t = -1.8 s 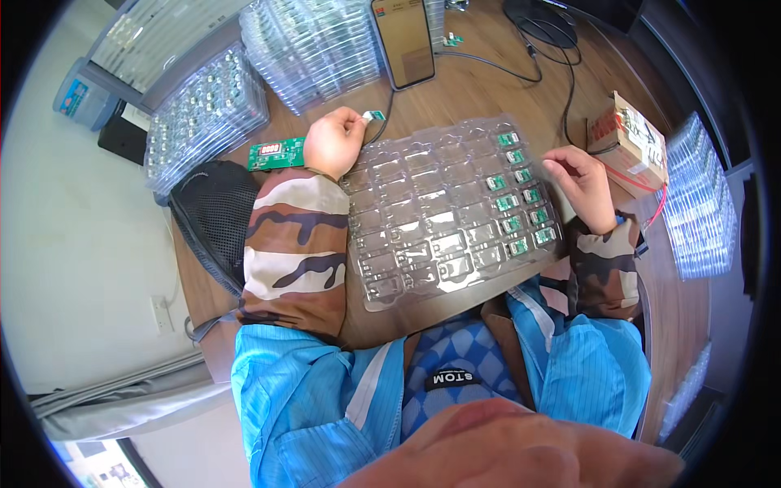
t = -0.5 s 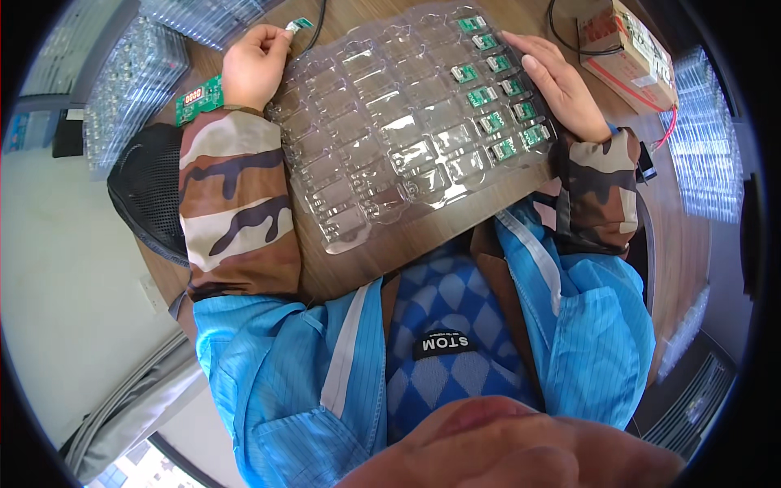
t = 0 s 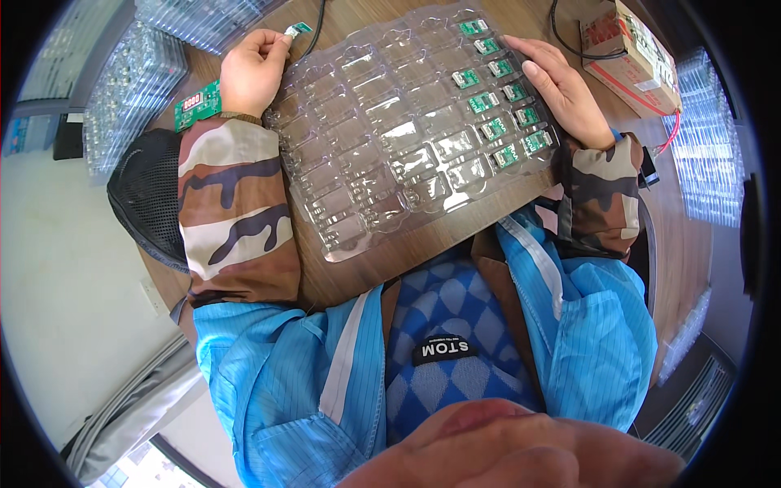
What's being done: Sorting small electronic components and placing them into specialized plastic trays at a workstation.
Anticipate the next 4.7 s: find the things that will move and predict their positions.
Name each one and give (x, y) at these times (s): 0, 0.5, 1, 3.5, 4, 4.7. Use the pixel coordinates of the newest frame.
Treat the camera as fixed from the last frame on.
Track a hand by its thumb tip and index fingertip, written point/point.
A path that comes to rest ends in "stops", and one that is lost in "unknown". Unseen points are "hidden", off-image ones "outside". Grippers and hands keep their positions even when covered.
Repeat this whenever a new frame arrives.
small green circuit board: (300, 28) (316, 25) (316, 25) (310, 31) stops
white test cable plug: (290, 33) (307, 29) (307, 29) (301, 35) stops
left hand: (288, 39)/(284, 41) (301, 33)/(295, 39) (305, 34)/(296, 41) (298, 39)/(292, 46) stops
right hand: (528, 69)/(513, 43) (544, 62)/(527, 42) (542, 61)/(525, 43) unknown

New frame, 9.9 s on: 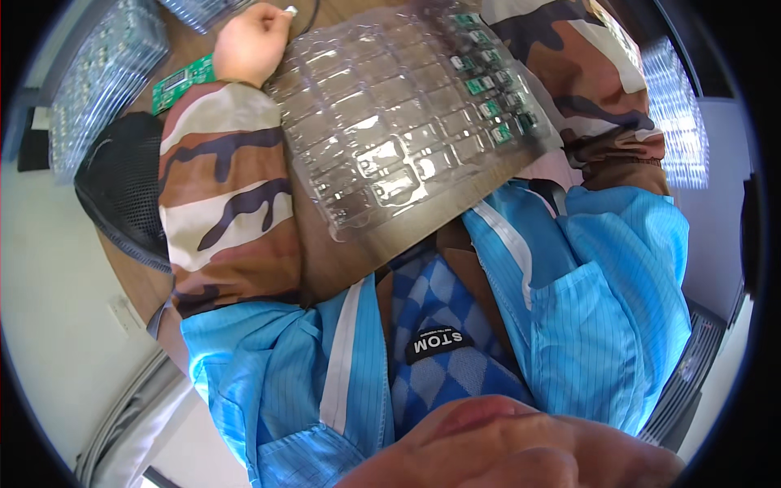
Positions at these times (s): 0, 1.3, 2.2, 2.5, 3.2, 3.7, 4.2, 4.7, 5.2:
small green circuit board: (461, 62) (335, 19) (305, 9) (304, 9) (306, 10) (296, 16) (282, 31) stops
white test cable plug: (290, 11) (290, 21) (299, 17) (299, 15) (298, 14) (285, 21) (271, 36) stops
left hand: (290, 15)/(278, 20) (291, 24)/(282, 31) (297, 20)/(287, 27) (298, 20)/(287, 26) (293, 20)/(286, 25) (283, 25)/(277, 30) (268, 38)/(264, 45) stops
right hand: outside (337, 11)/(324, 16) (315, 3)/(320, 1) (310, 6)/(317, 1) (309, 16)/(313, 3) (614, 133)/(617, 114) (608, 154)/(606, 141) (611, 157)/(606, 143) (610, 160)/(607, 148)

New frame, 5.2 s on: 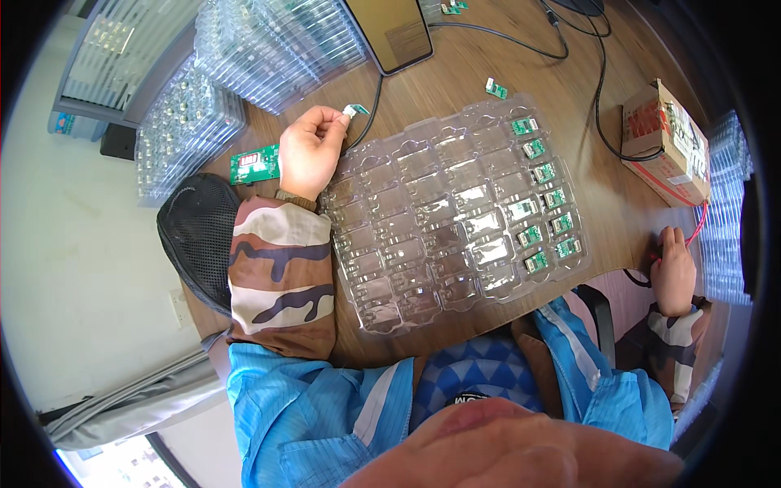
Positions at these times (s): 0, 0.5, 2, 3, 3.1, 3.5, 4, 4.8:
small green circuit board: (358, 109) (366, 102) hidden (367, 107) (365, 104) (348, 104) (334, 99) (332, 104)
white test cable plug: (349, 112) (357, 105) hidden (356, 108) (356, 106) (340, 108) (328, 104) (326, 110)
right hand: (668, 256)/(666, 243) (671, 254)/(668, 236) (398, 48)/(414, 5) (502, 83)/(506, 74) (495, 75)/(493, 68) (628, 145)/(628, 133) unknown

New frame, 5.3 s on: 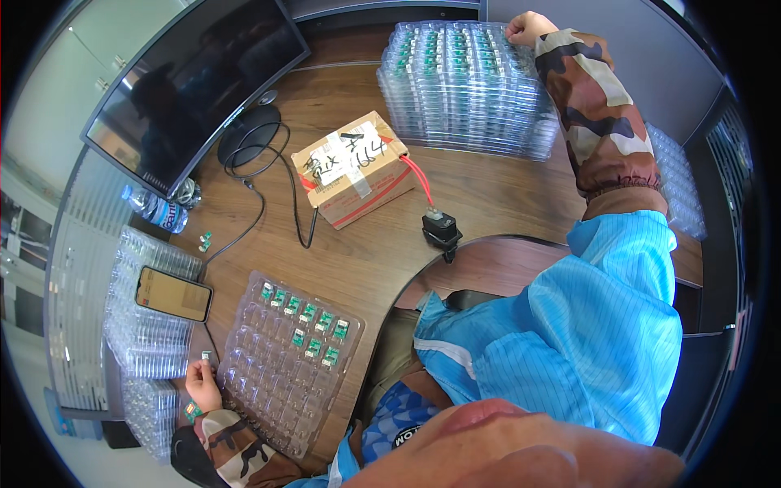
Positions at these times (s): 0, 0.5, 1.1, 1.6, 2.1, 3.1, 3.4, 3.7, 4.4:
small green circuit board: (206, 355) (211, 344) (218, 335) stops
white test cable plug: (205, 360) (211, 350) (216, 340) stops
left hand: (203, 361)/(207, 365) (210, 353)/(213, 354) (216, 345)/(218, 347) (216, 347)/(217, 350) unknown
right hand: (510, 37)/(508, 33) (490, 2)/outside (295, 274)/(290, 272) (297, 277)/(290, 273) (299, 278)/(291, 275) (302, 270)/(288, 267) (300, 278)/(288, 275) (302, 290)/(295, 284) (310, 294)/(295, 286)

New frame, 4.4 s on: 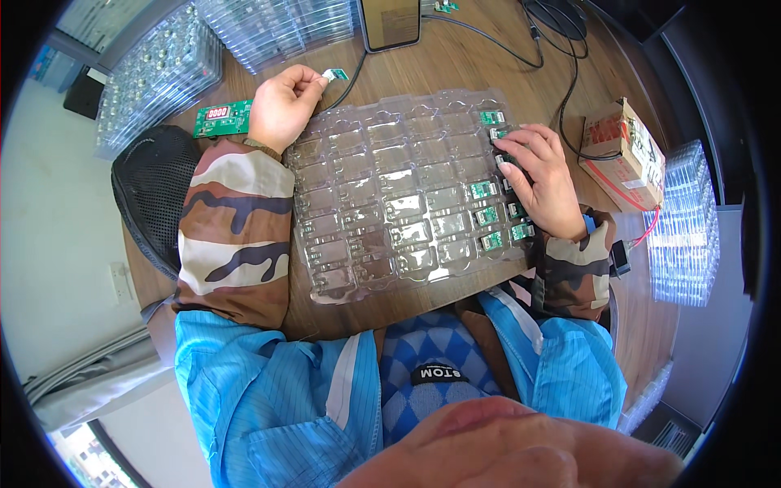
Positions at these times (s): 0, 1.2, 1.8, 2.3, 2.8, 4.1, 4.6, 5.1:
right hand: (508, 166)/(505, 143) (508, 167)/(507, 142) (527, 151)/(519, 135) (507, 164)/(507, 143) (505, 167)/(506, 143) (496, 170)/(498, 140) (514, 153)/(515, 130) (514, 157)/(511, 134)

